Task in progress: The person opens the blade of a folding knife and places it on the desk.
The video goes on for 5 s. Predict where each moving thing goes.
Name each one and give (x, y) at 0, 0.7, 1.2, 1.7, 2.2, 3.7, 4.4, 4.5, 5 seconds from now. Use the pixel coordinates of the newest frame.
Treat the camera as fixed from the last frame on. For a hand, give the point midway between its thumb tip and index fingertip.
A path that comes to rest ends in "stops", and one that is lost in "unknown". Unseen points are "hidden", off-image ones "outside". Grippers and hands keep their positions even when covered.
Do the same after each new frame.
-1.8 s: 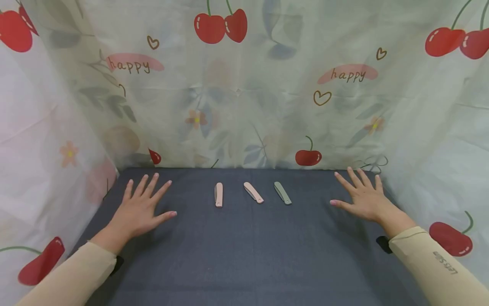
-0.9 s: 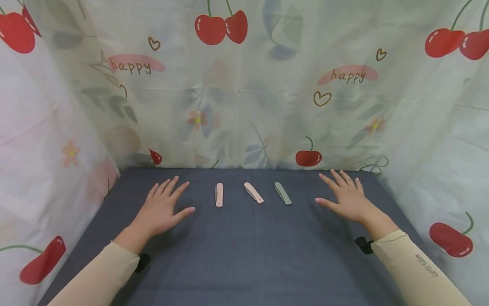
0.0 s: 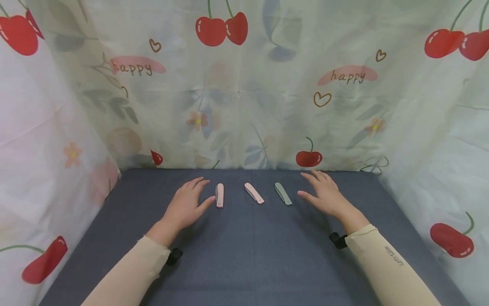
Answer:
green folding knife: (283, 194) (283, 194) (283, 194) (283, 194) (282, 199) (270, 206) (269, 211) stops
left hand: (213, 188) (228, 184) (240, 185) (249, 186) (257, 186) (266, 192) (266, 201) (266, 201) (262, 198)
right hand: (298, 182) (285, 179) (279, 176) (277, 182) (277, 188) (269, 189) (269, 193) (269, 193) (275, 192)

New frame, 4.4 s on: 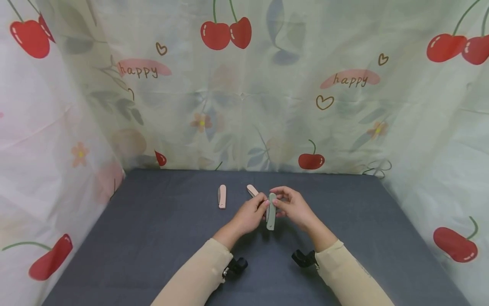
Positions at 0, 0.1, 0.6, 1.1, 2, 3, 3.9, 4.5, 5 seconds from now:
green folding knife: (271, 212) (271, 212) (273, 212) (270, 210) (268, 219) (272, 204) (272, 190) (273, 199) (272, 205)
left hand: (268, 203) (268, 202) (264, 199) (256, 193) (254, 199) (249, 191) (247, 187) (251, 198) (248, 204)
right hand: (271, 194) (271, 194) (277, 193) (283, 195) (281, 202) (289, 193) (293, 188) (294, 197) (293, 202)

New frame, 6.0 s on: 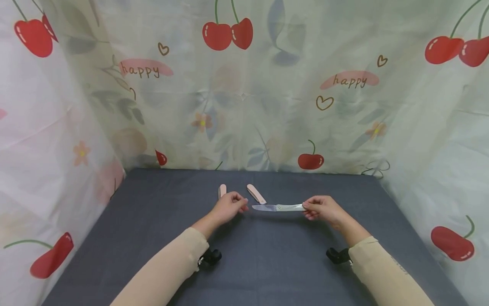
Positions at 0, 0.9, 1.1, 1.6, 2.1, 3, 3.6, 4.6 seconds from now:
green folding knife: (280, 207) (284, 217) (283, 216) (282, 217) (281, 215) (272, 219) stops
pink folding knife: (256, 194) (256, 194) (256, 194) (256, 194) (250, 195) (249, 204) (256, 209) (256, 222)
left hand: (246, 200) (247, 188) (248, 188) (251, 185) (250, 195) (252, 201) (259, 205) (257, 214)
right hand: (300, 204) (302, 213) (302, 214) (303, 215) (304, 213) (289, 207) (270, 198) (261, 205)

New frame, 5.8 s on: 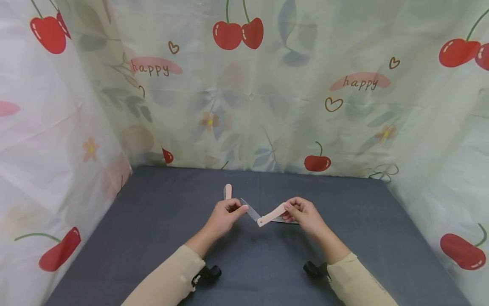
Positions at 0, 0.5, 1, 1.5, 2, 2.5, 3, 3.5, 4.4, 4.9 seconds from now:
pink folding knife: (265, 218) (265, 218) (262, 227) (261, 215) (262, 201) (261, 204) (262, 213) (262, 205) stops
left hand: (246, 208) (243, 209) (242, 213) (240, 205) (238, 199) (239, 201) (240, 213) (241, 204) (226, 190) (226, 188)
right hand: (282, 205) (283, 206) (278, 216) (281, 206) (282, 199) (281, 202) (281, 210) (282, 203) (281, 200) (282, 204)

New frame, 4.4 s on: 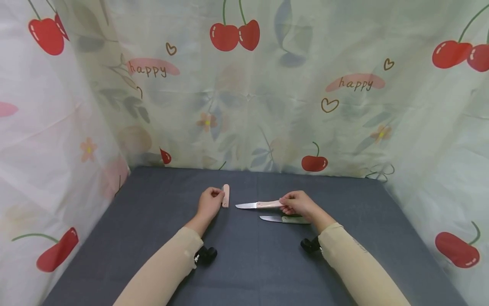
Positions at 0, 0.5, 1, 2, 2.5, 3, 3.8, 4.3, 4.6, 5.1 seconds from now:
pink folding knife: (225, 196) (225, 196) (226, 195) (222, 201) (225, 204) (240, 206) (254, 212) (255, 218) stops
left hand: (224, 191) (224, 188) (224, 190) (222, 197) (225, 199) (238, 201) (252, 204) (251, 205) stops
right hand: (278, 200) (280, 204) (279, 205) (281, 201) (275, 199) (264, 196) (255, 195) (254, 199) stops

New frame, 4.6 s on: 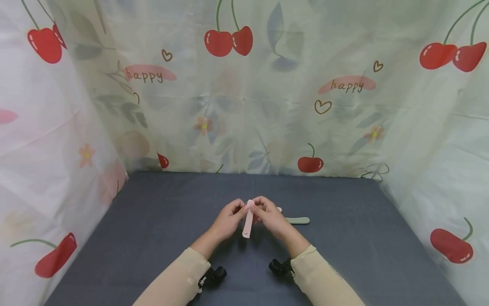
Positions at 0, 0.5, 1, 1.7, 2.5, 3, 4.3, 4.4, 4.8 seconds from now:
pink folding knife: (248, 218) (251, 219) (252, 216) (254, 214) (251, 219) (249, 221) (249, 195) (250, 196) (249, 202)
left hand: (248, 208) (245, 207) (240, 203) (235, 202) (236, 205) (233, 204) (228, 196) (229, 197) (229, 202)
right hand: (250, 203) (253, 203) (260, 199) (265, 197) (261, 204) (263, 207) (270, 191) (270, 192) (268, 198)

